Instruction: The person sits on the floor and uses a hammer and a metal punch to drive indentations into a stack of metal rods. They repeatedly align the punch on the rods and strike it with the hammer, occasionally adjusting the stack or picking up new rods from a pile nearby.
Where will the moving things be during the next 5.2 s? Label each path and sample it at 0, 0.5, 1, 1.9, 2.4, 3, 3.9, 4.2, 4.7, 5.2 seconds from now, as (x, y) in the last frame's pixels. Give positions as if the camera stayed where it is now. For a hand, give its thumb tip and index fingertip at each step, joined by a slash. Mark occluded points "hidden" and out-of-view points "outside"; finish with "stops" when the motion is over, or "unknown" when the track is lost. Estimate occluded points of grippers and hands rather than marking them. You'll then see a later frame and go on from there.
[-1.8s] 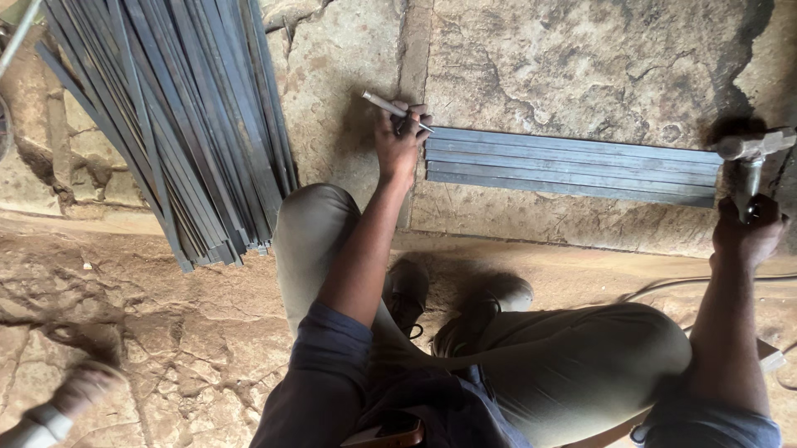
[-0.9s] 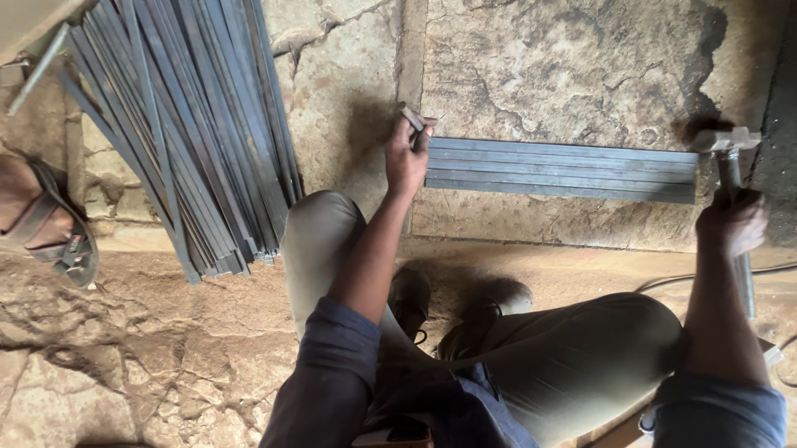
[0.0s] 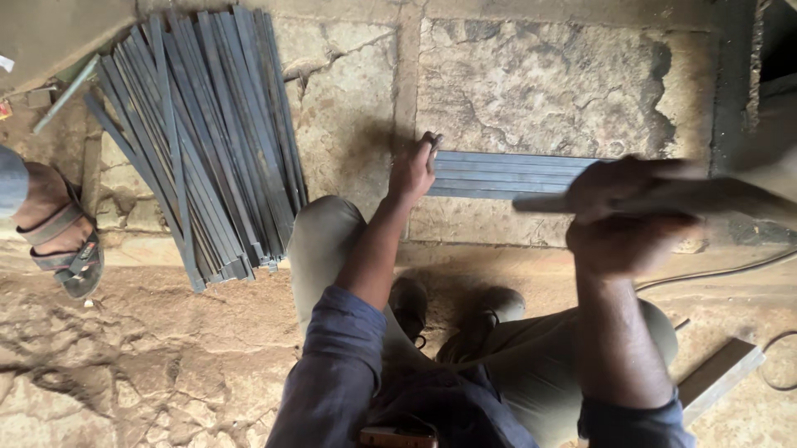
steel-handled hammer: (691, 197) (506, 202) (480, 237) (479, 242) (480, 244) (495, 235) (479, 222) (483, 239) (478, 241) (477, 241)
pointed metal punch: (433, 149) (399, 142) (384, 148) (389, 147) (392, 147) (421, 142) (377, 141) (382, 155) stops
left hand: (432, 156)/(432, 136) (413, 138)/(407, 132) (400, 148)/(391, 142) (406, 150)/(398, 142) (407, 151)/(400, 143) (428, 149)/(427, 143) (393, 142)/(388, 136) (397, 152)/(389, 148) (403, 157)/(395, 151) (401, 156)/(393, 149)
right hand: (674, 222)/(624, 197) (495, 203)/(494, 223) (473, 238)/(470, 255) (473, 244)/(468, 260) (473, 245)/(468, 261) (492, 243)/(482, 256) (465, 238)/(471, 253) (470, 245)/(467, 257) (461, 248)/(464, 260) (460, 247)/(462, 259)

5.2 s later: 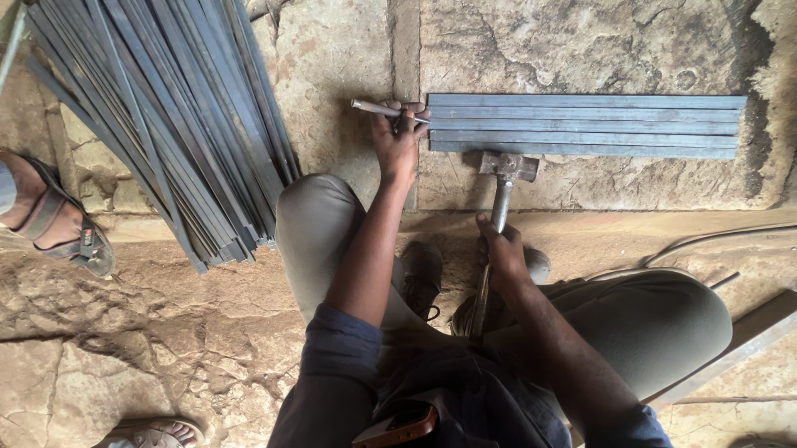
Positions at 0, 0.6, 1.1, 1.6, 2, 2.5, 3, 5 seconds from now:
steel-handled hammer: (499, 209) (501, 212) (518, 214) (744, 271) (500, 160) (506, 214) (500, 210) (482, 165)
pointed metal punch: (390, 112) (398, 110) (401, 105) (438, 123) (434, 126) (372, 123) (390, 120) (436, 133)
left hand: (408, 112)/(399, 104) (416, 112)/(408, 105) (420, 109)/(410, 101) (440, 121)/(441, 110) (435, 125)/(437, 116) (386, 118)/(376, 113) (408, 120)/(398, 114) (435, 130)/(437, 124)
right hand: (480, 217)/(483, 229) (486, 217)/(484, 232) (505, 226)/(503, 246) (629, 290)/(612, 284) (487, 196)/(501, 200) (489, 225)/(490, 237) (482, 222)/(483, 234) (510, 189)/(511, 190)

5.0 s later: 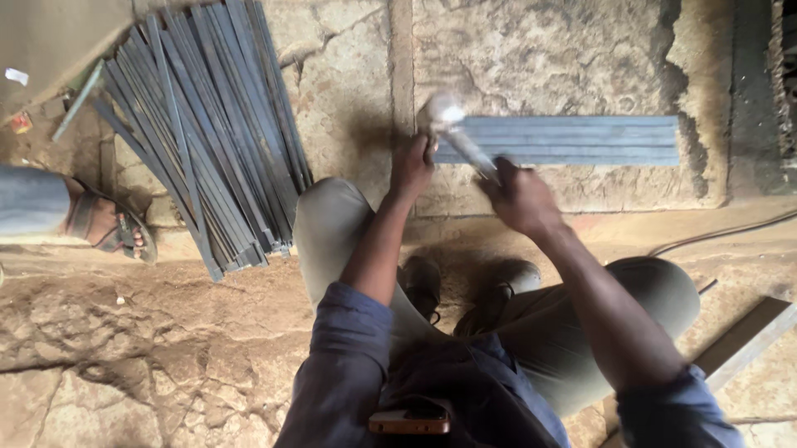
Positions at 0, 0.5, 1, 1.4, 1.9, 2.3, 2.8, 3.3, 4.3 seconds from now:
steel-handled hammer: (471, 152) (494, 211) (486, 202) (486, 204) (486, 205) (489, 204) (492, 203) (709, 220) (496, 209)
pointed metal punch: (431, 148) (373, 145) (390, 147) (391, 147) (392, 148) (397, 143) (418, 137) (429, 144) (379, 141)
left hand: (430, 145)/(431, 141) (386, 138)/(380, 138) (404, 144)/(398, 141) (405, 145)/(399, 142) (407, 147)/(400, 143) (412, 145)/(406, 140) (427, 142)/(424, 136) (428, 146)/(434, 138) (395, 141)/(386, 137)
right hand: (495, 168)/(496, 173) (479, 228)/(483, 241) (467, 219)/(474, 231) (467, 223)/(472, 233) (467, 222)/(473, 234) (470, 220)/(475, 232) (478, 216)/(479, 228) (599, 213)/(565, 201) (478, 223)/(486, 230)

